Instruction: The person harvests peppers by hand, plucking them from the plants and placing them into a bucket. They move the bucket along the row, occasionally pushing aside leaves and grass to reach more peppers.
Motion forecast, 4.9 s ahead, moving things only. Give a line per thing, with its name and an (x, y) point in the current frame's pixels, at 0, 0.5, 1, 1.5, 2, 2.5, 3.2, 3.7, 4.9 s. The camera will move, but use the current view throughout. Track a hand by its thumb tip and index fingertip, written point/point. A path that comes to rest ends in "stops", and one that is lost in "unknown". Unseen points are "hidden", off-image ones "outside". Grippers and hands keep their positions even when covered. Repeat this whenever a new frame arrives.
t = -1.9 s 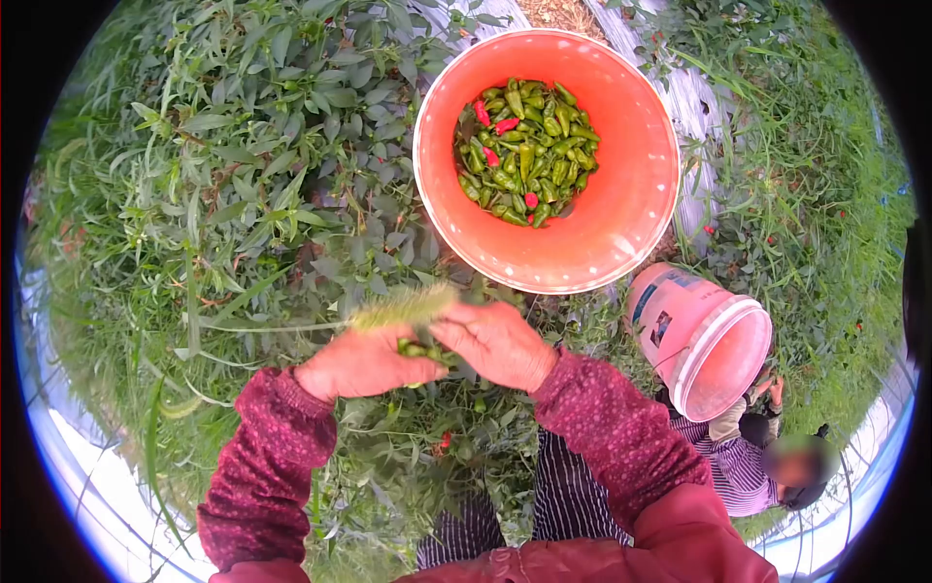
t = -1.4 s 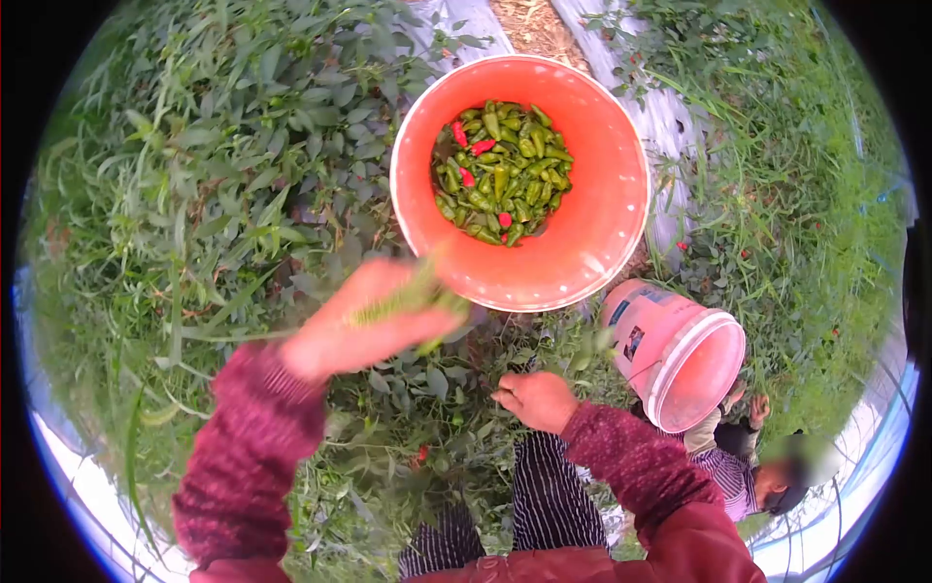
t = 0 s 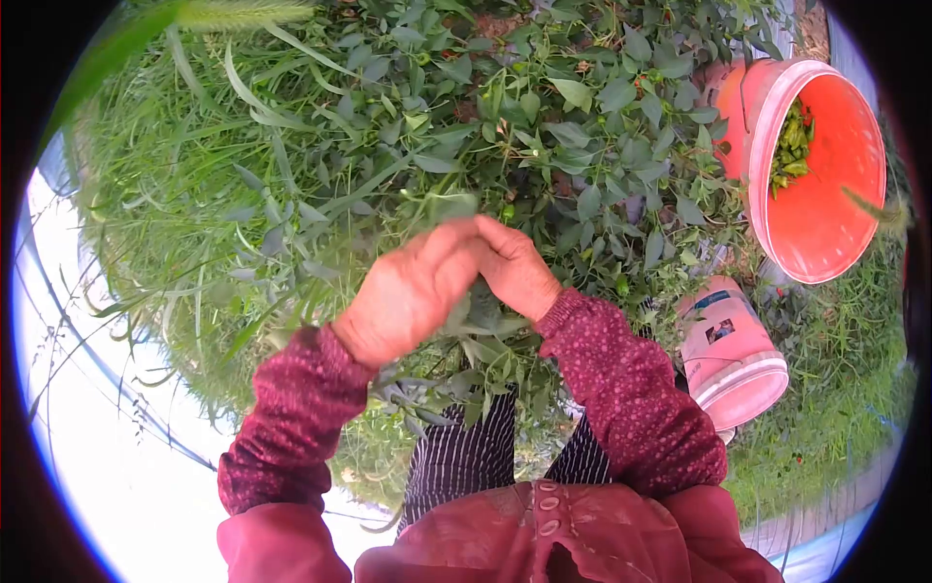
long leafy pepper plant stem: (466, 270) (460, 260) (461, 271) (474, 269) (480, 246) (489, 245) (477, 214) (448, 246) (462, 223)
left hand: (456, 267)/(476, 235) (411, 298)/(436, 265) (461, 349)/(472, 327) (494, 355)/(498, 334) (458, 351)/(461, 342) (509, 162)/(505, 156) (501, 259)/(506, 229) (456, 160)/(460, 150) (454, 146)/(455, 148)
right hand: (460, 251)/(455, 225) (490, 251)/(479, 237) (461, 300)/(470, 265) (482, 284)/(477, 261) (492, 281)/(485, 270) (499, 311)/(497, 285) (499, 249)/(511, 248) (481, 284)/(497, 286) (494, 276)/(505, 276)

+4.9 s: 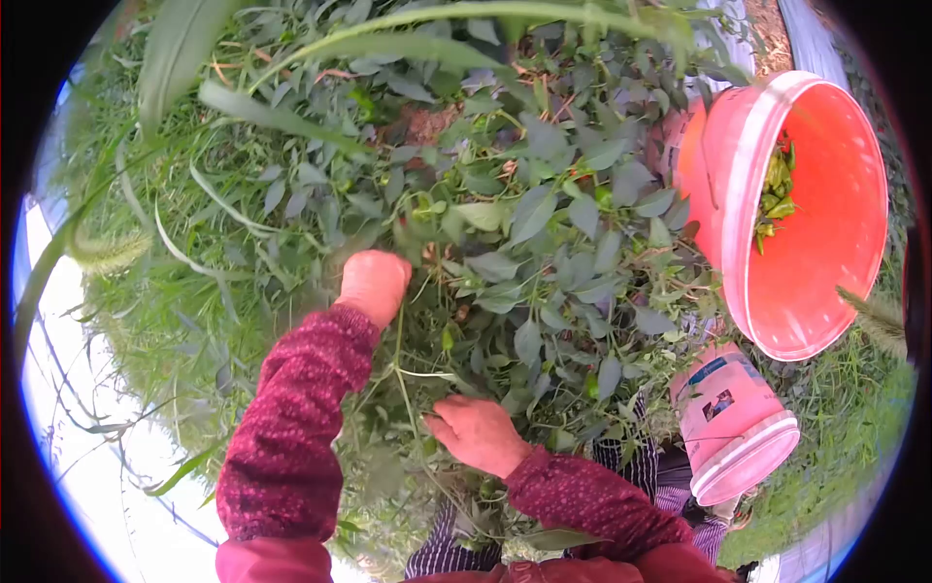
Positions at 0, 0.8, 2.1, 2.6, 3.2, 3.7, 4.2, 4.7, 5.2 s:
bunch of green peppers: hidden hidden hidden hidden hidden (442, 250) (443, 278) (448, 315) (439, 347)
long leafy pepper plant stem: (396, 367) (378, 350) (407, 402) (434, 360) (431, 357) (424, 347) hidden hidden hidden
left hand: (386, 280)/(389, 280) (365, 237)/(377, 233) (583, 149)/(585, 128) (422, 359)/(420, 330) (402, 364)/(404, 351) (453, 273)/(435, 248) (459, 294)/(433, 259) (450, 321)/(434, 311) (439, 373)/(429, 364)
right hand: (430, 424)/(445, 420) (427, 425)/(443, 422) (429, 428)/(444, 421) (452, 368)/(457, 339) (430, 373)/(426, 358) (426, 377)/(421, 352) (425, 366)/(420, 344) (472, 316)/(461, 311) (460, 323)/(450, 318)

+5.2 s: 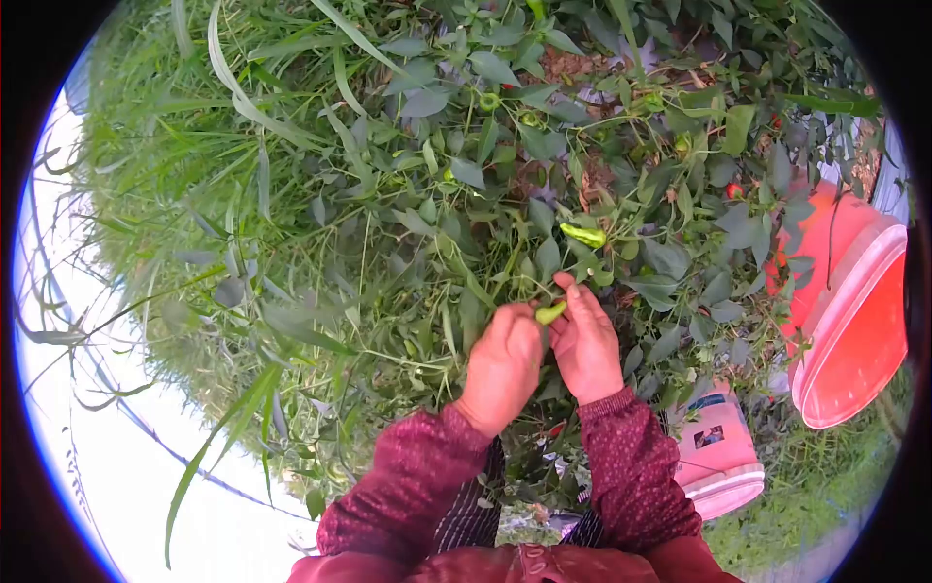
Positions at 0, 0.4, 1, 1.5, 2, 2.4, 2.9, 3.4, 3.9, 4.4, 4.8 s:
bunch of green peppers: (549, 312) (548, 294) (569, 355) (580, 377) (562, 316) (546, 269) (525, 216) (570, 370) (552, 390) (470, 267) (471, 306)
small bunch of green peppers: hidden hidden (577, 310) (599, 324) (626, 341) (606, 373) (598, 325) (590, 314) (617, 307) hidden hidden
leafy sprig with green peppers: hidden hidden hidden hidden hidden (503, 30) (587, 103) (659, 239) (698, 327) (657, 380) (607, 437)
long leafy pepper plant stem: hidden (461, 318) (495, 333) (495, 333) hidden hidden hidden hidden hidden hidden hidden
left hand: (535, 341)/(536, 330) (543, 356)/(551, 338) (578, 365)/(569, 340) (612, 380)/(621, 346) (608, 218)/(623, 199) (474, 97)/(476, 85) (511, 224)/(535, 187) (551, 375)/(576, 348) (544, 405)/(564, 382) (476, 286)/(475, 269) (503, 294)/(521, 258)
right hand: (576, 292)/(558, 280) (612, 290)/(600, 279) (604, 301)/(585, 304) (605, 317)/(624, 291) (641, 334)/(618, 298) (601, 396)/(565, 362) (585, 340)/(565, 310) (568, 312)/(562, 299) (601, 327)/(602, 287) (591, 390)/(587, 358) (605, 368)/(569, 339)

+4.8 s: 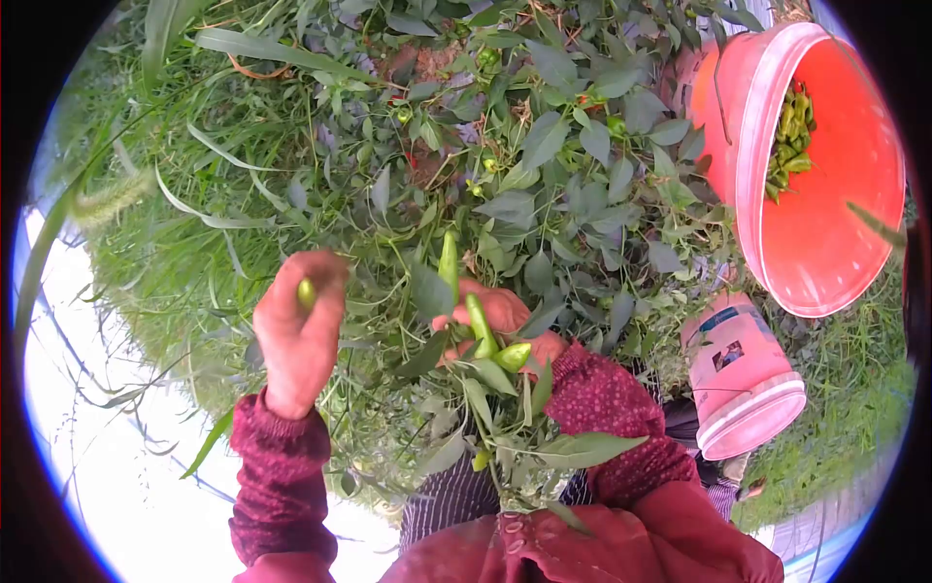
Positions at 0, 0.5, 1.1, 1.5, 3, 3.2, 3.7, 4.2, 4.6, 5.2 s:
bunch of green peppers: (306, 293) (422, 320) (375, 383) (501, 357) hidden hidden hidden (325, 154) (398, 261) (284, 150)
leafy sprig with green peppers: (488, 372) (488, 404) (502, 385) (519, 414) (489, 423) (489, 437) (488, 449) (487, 441) (493, 417) (477, 427)
left hand: (327, 280)/(329, 255) (464, 334)/(449, 324) (397, 351)/(401, 342) (520, 372)/(519, 340) (388, 124)/(398, 119) (407, 85)/(411, 76) (368, 179)/(367, 155) (350, 159)/(352, 152) (399, 256)/(401, 239) (310, 145)/(308, 139)
right hand: (449, 310)/(428, 295) (447, 364)/(430, 331) (448, 340)/(432, 326) (463, 379)/(458, 354) (446, 372)/(440, 364) (441, 381)/(438, 380) (444, 380)/(441, 383) (444, 387)/(435, 376) (436, 375)/(406, 347) (445, 389)/(417, 370)

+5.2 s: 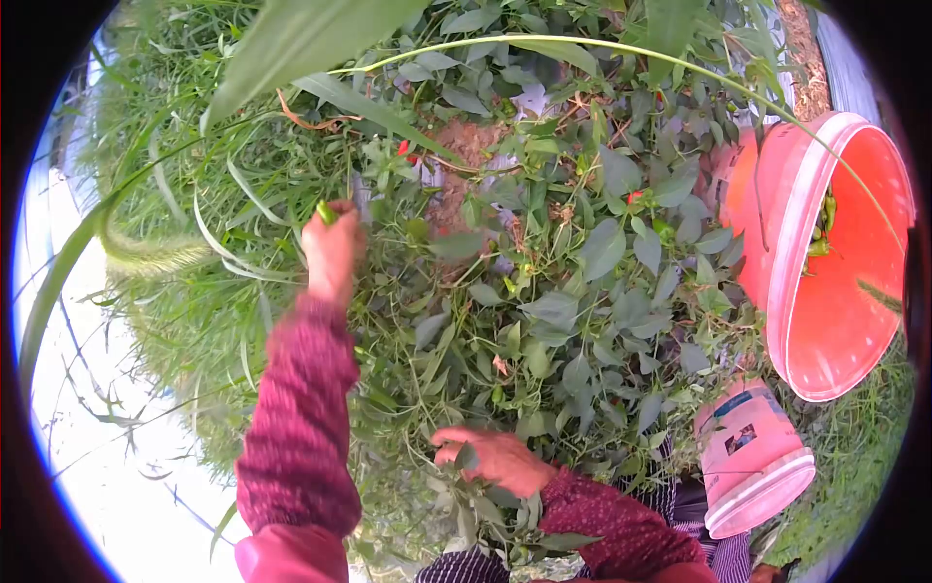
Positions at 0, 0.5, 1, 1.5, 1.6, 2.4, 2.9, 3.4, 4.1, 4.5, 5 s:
bunch of green peppers: (326, 213) (369, 255) (411, 294) (417, 339) (419, 340) hidden hidden (490, 333) (465, 344) (452, 350) (439, 345)
small bunch of green peppers: hidden hidden hidden (564, 391) (565, 381) (422, 388) (526, 435) (489, 440) (461, 485) (447, 505) (448, 437)
leafy sprig with green peppers: (495, 513) (506, 514) (499, 513) (604, 452) (585, 527) hidden hidden hidden hidden hidden hidden
branch with red and green peppers: (411, 160) (446, 189) (408, 240) (389, 314) (368, 318) (411, 350) (494, 383) (508, 347) (512, 386) (497, 392) (354, 341)
left hand: (354, 212)/(352, 206) (423, 225)/(423, 224) (433, 313)/(442, 295) (430, 355)/(440, 337) (428, 356)/(442, 336) (461, 353)/(461, 340) (482, 346)/(489, 335) (492, 347)/(488, 325) (470, 349)/(484, 335) (450, 363)/(465, 346) (409, 349)/(421, 327)
right hand: (466, 474)/(440, 454) (469, 479)/(454, 465) (472, 481)/(445, 459) (539, 406)/(532, 373) (535, 391)/(533, 368) (425, 399)/(405, 339) (490, 430)/(504, 398) (466, 438)/(480, 418) (464, 428)/(466, 425) (429, 512)/(440, 510) (483, 407)/(487, 404)

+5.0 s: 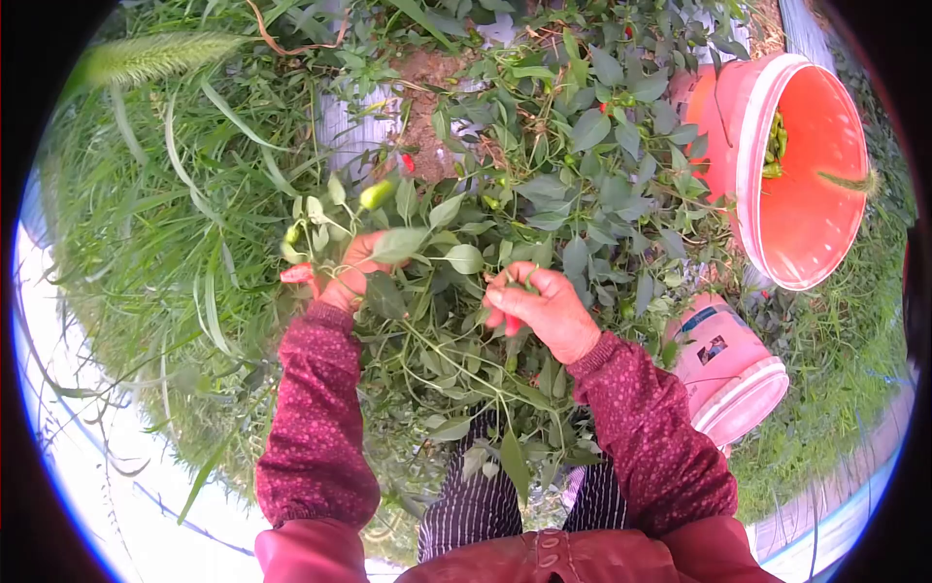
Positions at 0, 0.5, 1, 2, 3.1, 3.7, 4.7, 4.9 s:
bunch of green peppers: (421, 258) (407, 256) hidden hidden hidden (427, 324) (777, 244) (864, 215)
small bunch of green peppers: (455, 338) (447, 260) (473, 450) (445, 332) (463, 334) hidden hidden (805, 313)
branch with red and green peppers: (349, 240) (373, 240) (438, 297) (426, 312) (467, 357) hidden hidden hidden
left hand: (394, 262)/(405, 236) (411, 264)/(426, 247) (439, 291)/(443, 272) (397, 311)/(400, 276) (445, 265)/(442, 259) (444, 320)/(454, 296) (790, 258)/(787, 236) (854, 234)/(857, 183)
right hand: (491, 295)/(493, 294) (441, 282)/(457, 258) (463, 474)/(444, 455) (430, 341)/(428, 319) (451, 343)/(451, 333) (470, 323)/(468, 303) (676, 275)/(657, 254) (832, 278)/(817, 251)

